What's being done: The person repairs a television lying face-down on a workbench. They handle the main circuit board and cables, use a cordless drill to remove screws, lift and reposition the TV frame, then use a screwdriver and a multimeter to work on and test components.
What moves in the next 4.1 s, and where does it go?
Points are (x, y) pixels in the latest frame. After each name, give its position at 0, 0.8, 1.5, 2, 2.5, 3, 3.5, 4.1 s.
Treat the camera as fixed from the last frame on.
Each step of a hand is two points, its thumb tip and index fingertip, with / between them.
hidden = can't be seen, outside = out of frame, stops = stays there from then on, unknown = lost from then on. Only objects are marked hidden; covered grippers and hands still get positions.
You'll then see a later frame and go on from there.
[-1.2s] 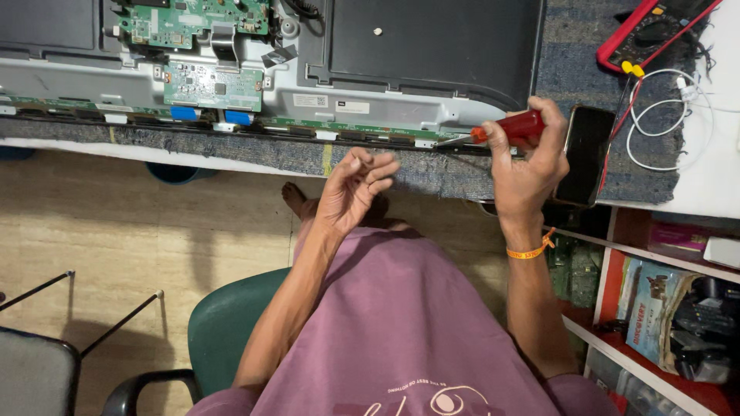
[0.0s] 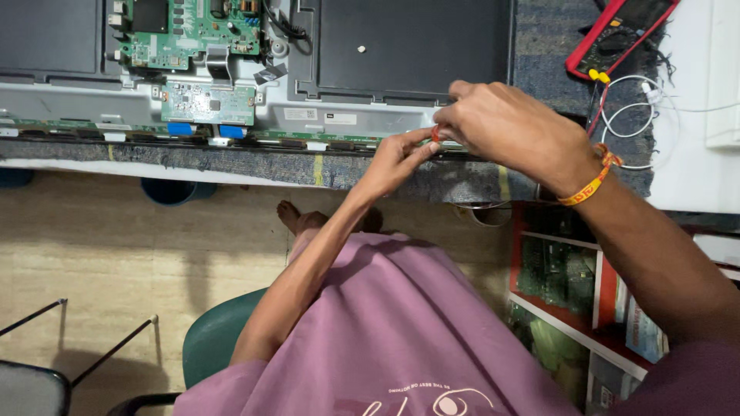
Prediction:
red-handled screwdriver: (438, 133) (440, 136) (435, 137) (439, 130) (439, 140) (444, 141) (444, 135) (447, 120)
left hand: (434, 147)/(440, 130) (432, 142)/(434, 134) (432, 148)/(434, 138) (430, 146)/(433, 136) (433, 143)/(436, 136) (439, 145)/(444, 133) (441, 144)/(439, 130) (418, 137)/(412, 138)
right hand: (444, 134)/(446, 128) (434, 142)/(447, 119) (437, 146)/(454, 131) (436, 148)/(457, 125) (441, 138)/(460, 116) (449, 138)/(466, 117) (451, 136)/(450, 117) (446, 129)/(442, 103)

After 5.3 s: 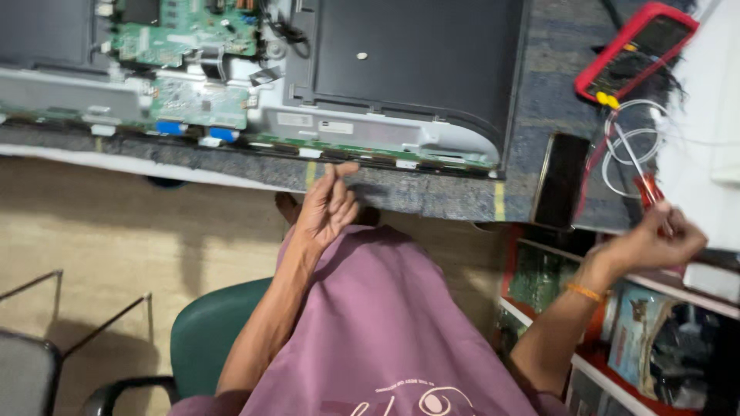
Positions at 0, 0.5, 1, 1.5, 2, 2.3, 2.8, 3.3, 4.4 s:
red-handled screwdriver: (642, 179) (606, 184) hidden hidden hidden hidden hidden hidden (579, 176)
left hand: (326, 168)/(350, 171) (264, 157)/(303, 148) (104, 167)/(126, 150) outside outside outside outside outside unknown
right hand: (669, 198)/(680, 213) (649, 194)/(654, 201) (471, 29)/(473, 25) (57, 104)/(50, 96) (23, 87)/(18, 78) (95, 103)/(94, 95) (75, 110)/(76, 100) (6, 110)/(3, 100) (469, 139)/(503, 137)

